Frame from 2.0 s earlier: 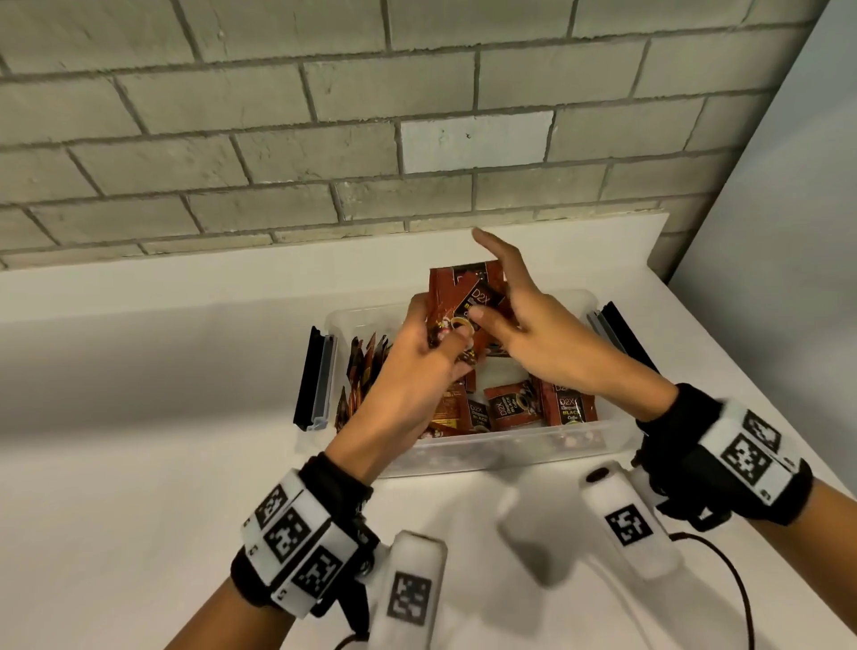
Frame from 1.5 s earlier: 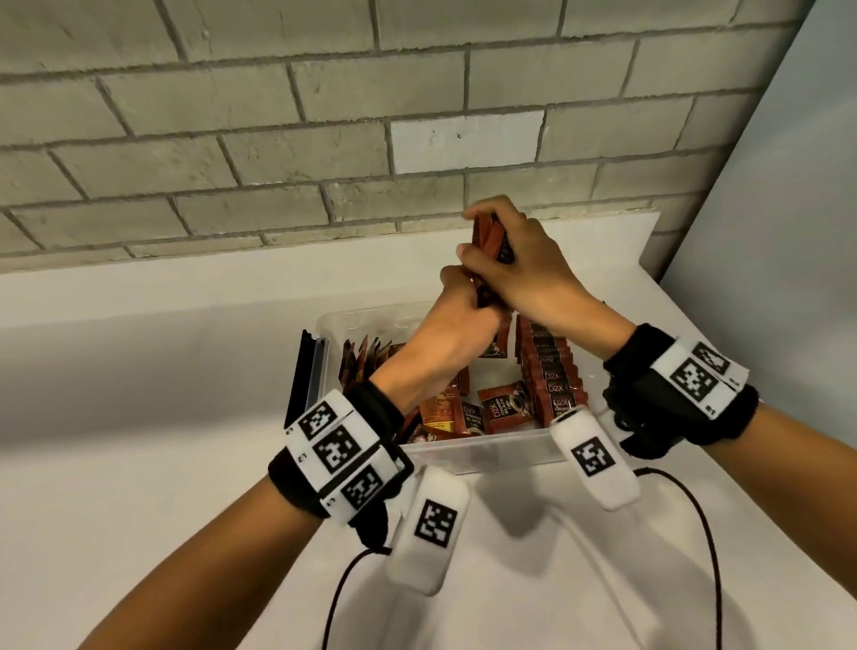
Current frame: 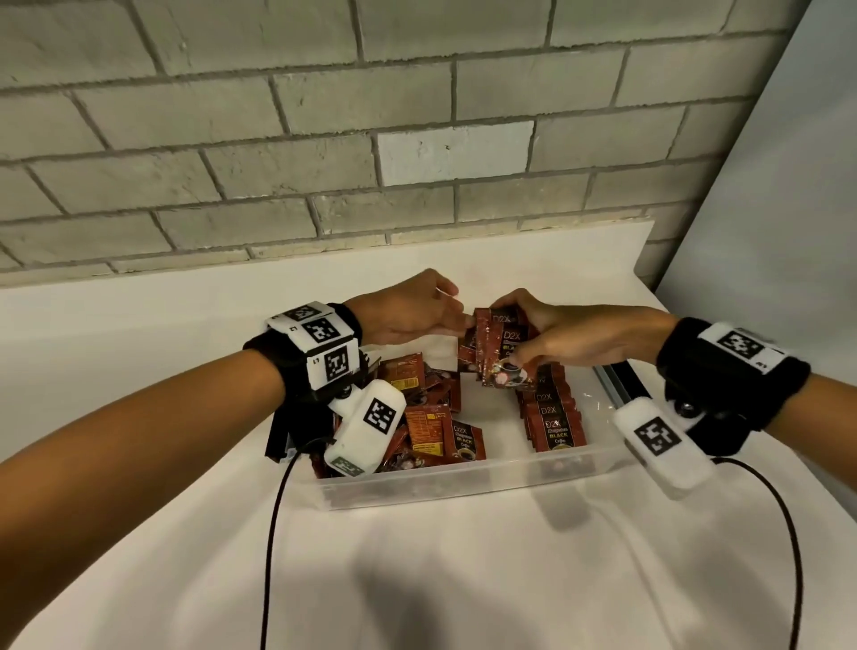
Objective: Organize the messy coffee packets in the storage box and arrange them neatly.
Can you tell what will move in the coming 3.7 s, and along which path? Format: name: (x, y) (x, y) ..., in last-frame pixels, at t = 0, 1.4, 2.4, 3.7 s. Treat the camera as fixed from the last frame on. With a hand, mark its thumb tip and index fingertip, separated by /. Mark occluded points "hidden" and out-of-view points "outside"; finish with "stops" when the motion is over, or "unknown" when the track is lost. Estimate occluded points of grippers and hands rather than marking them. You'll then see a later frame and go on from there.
first bunch of red coffee packets: (499, 346) (470, 329) (546, 337) (483, 344)
red coffee packet with yellow label: (428, 433) (428, 433) (470, 407) hidden
left hand: (470, 323)/(464, 295) (473, 359)/(444, 348) (461, 402)/(485, 394) (441, 424)/(459, 413)
right hand: (510, 369)/(488, 320) (478, 359)/(461, 309) (548, 345)/(530, 311) (491, 358)/(477, 327)

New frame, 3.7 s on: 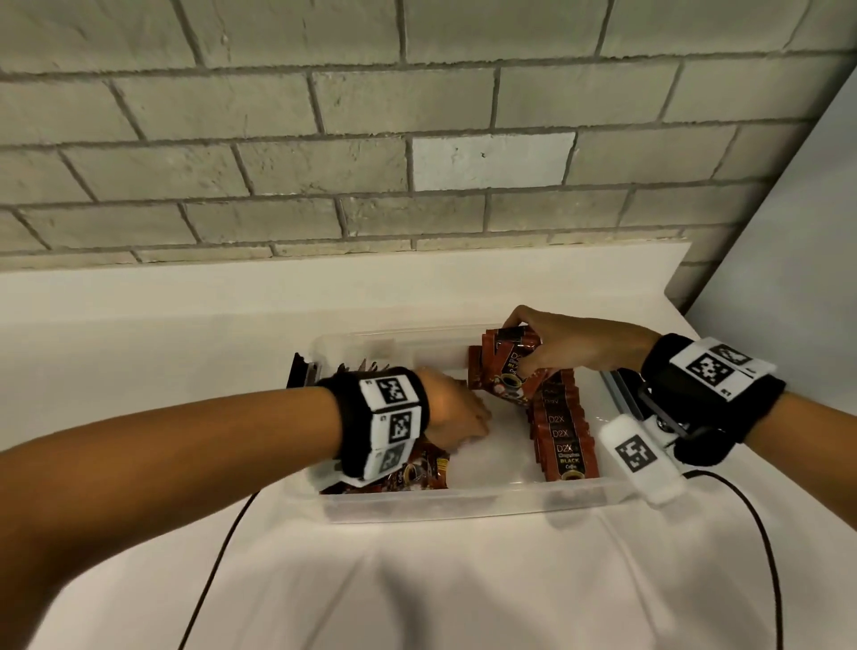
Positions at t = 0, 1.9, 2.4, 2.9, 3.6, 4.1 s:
first bunch of red coffee packets: (509, 362) (495, 381) (490, 382) (494, 384) stops
left hand: (459, 442)/(477, 431) (465, 405)/(467, 405) unknown
right hand: (517, 377)/(503, 343) (498, 384)/(487, 366) (495, 387)/(476, 360) (511, 345)/(490, 344) (526, 340)/(502, 342) (522, 332)/(504, 336)

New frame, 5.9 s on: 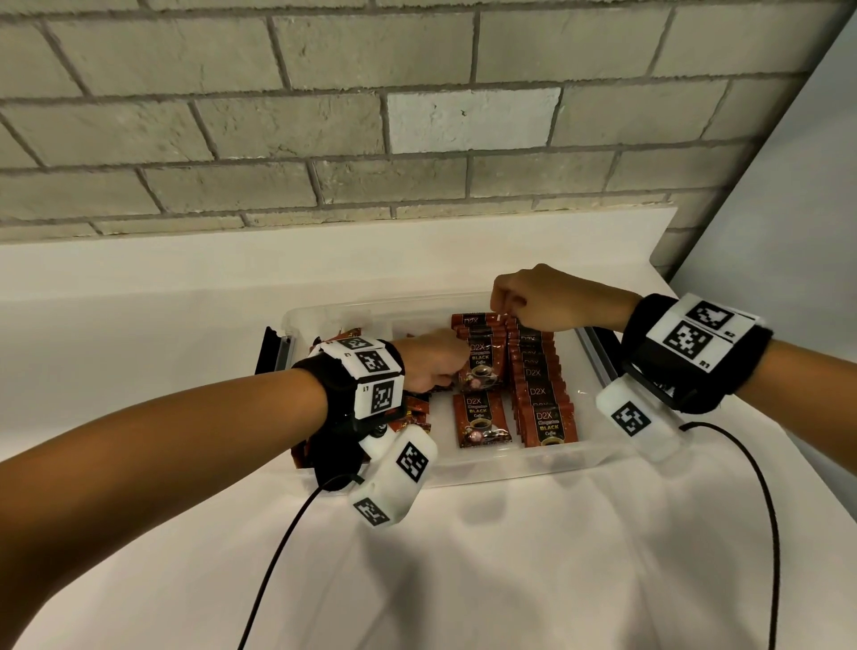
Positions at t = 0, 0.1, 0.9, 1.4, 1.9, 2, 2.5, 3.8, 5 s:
right hand: (520, 299)/(497, 312) (513, 307)/(491, 315) (505, 314)/(476, 318) (501, 376)/(489, 386) (515, 411)/(488, 416) (515, 412)/(488, 418) (496, 406)/(481, 417) (511, 317)/(488, 328) (521, 332)/(510, 316)

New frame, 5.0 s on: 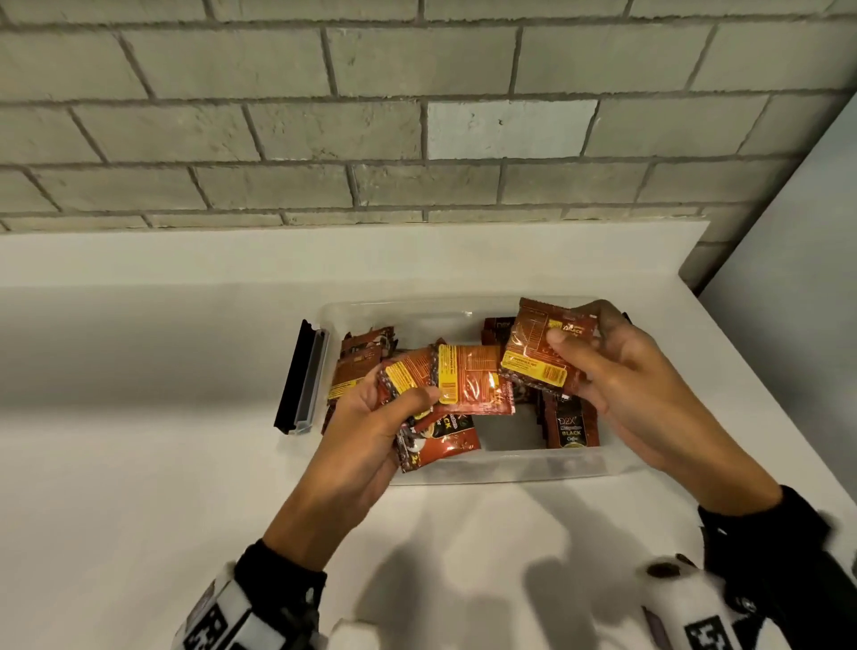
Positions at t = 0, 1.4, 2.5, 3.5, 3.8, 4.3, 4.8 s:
second bunch of red coffee packets: (439, 395) (460, 392) (459, 404) (485, 421) (489, 420) (489, 400) (507, 405)
left hand: (437, 391)/(433, 360) (469, 393)/(437, 332) (481, 394)/(438, 340) (446, 373)/(463, 360) (487, 418)/(464, 353) (486, 397)/(462, 355) (480, 390)/(477, 358)
right hand: (552, 335)/(541, 319) (546, 385)/(537, 347) (555, 347)/(550, 330) (572, 433)/(546, 437) (579, 446)/(557, 436) (554, 404)/(543, 375) (569, 397)/(545, 364)

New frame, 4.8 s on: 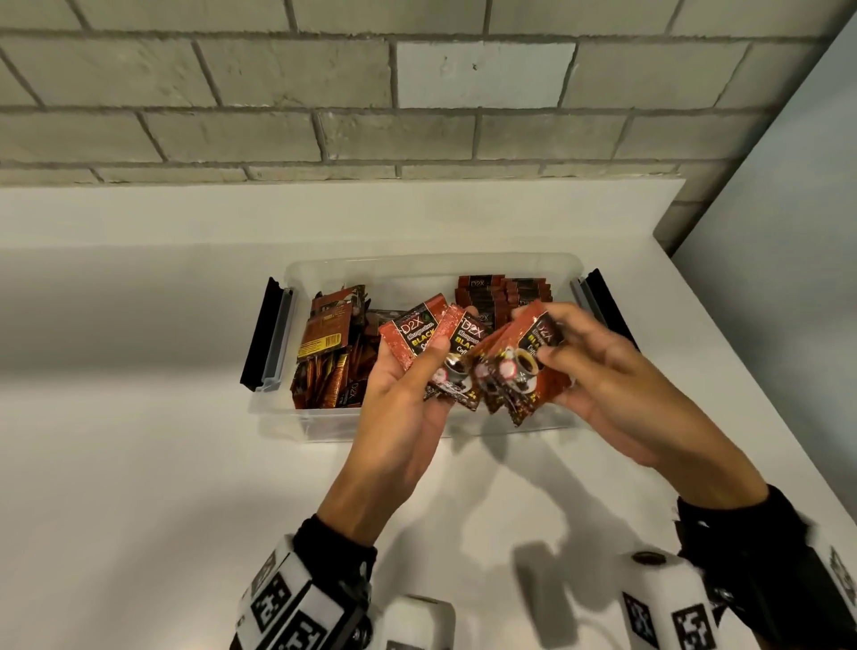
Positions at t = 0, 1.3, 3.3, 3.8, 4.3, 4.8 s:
left hand: (448, 341)/(447, 311) (496, 399)/(528, 350) (462, 397)/(483, 388) unknown
right hand: (537, 347)/(514, 315) (450, 352)/(459, 313) (487, 331)/(469, 301) (513, 313)/(494, 324) (533, 334)/(495, 343) (547, 337)/(509, 350)

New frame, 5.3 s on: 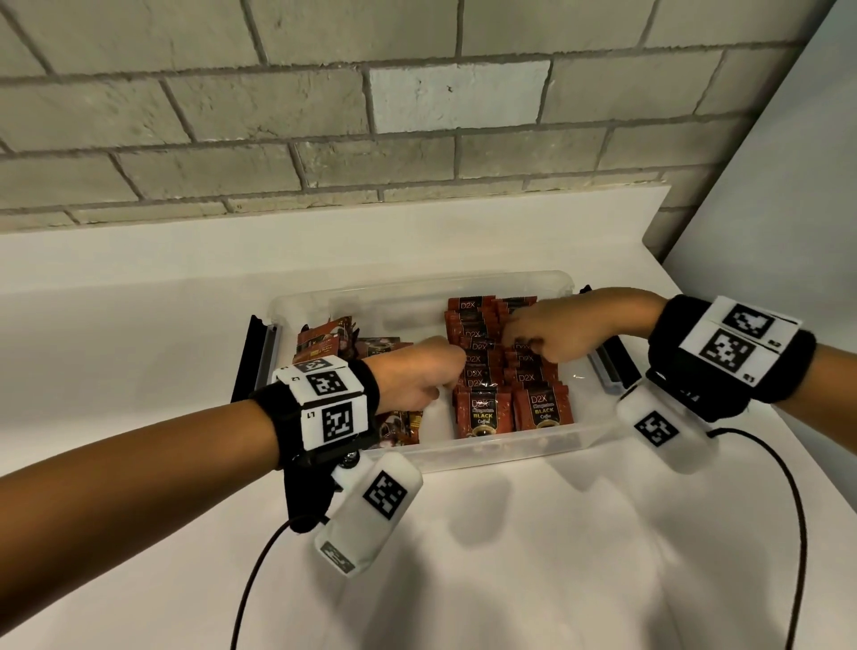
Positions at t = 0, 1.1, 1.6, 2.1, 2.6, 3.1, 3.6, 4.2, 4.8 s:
dark red coffee packet: (382, 347) (382, 347) (382, 347) (382, 347) (382, 347) (382, 347) (366, 356) (375, 311) (373, 331)
left hand: (442, 384)/(464, 372) (454, 386)/(469, 346) (455, 385)/(455, 350) (451, 384)/(441, 369) (443, 415)/(465, 423) (392, 332)/(419, 319) (317, 343)/(380, 348) (386, 403)/(417, 405) (383, 443)/(412, 431)
right hand: (540, 346)/(503, 342) (557, 349)/(508, 347) (557, 383)/(498, 374) (539, 362)/(492, 354) (550, 389)/(492, 374) (486, 347)/(453, 338) (383, 363)/(382, 372) (382, 345)/(377, 344) (386, 357)/(386, 353)

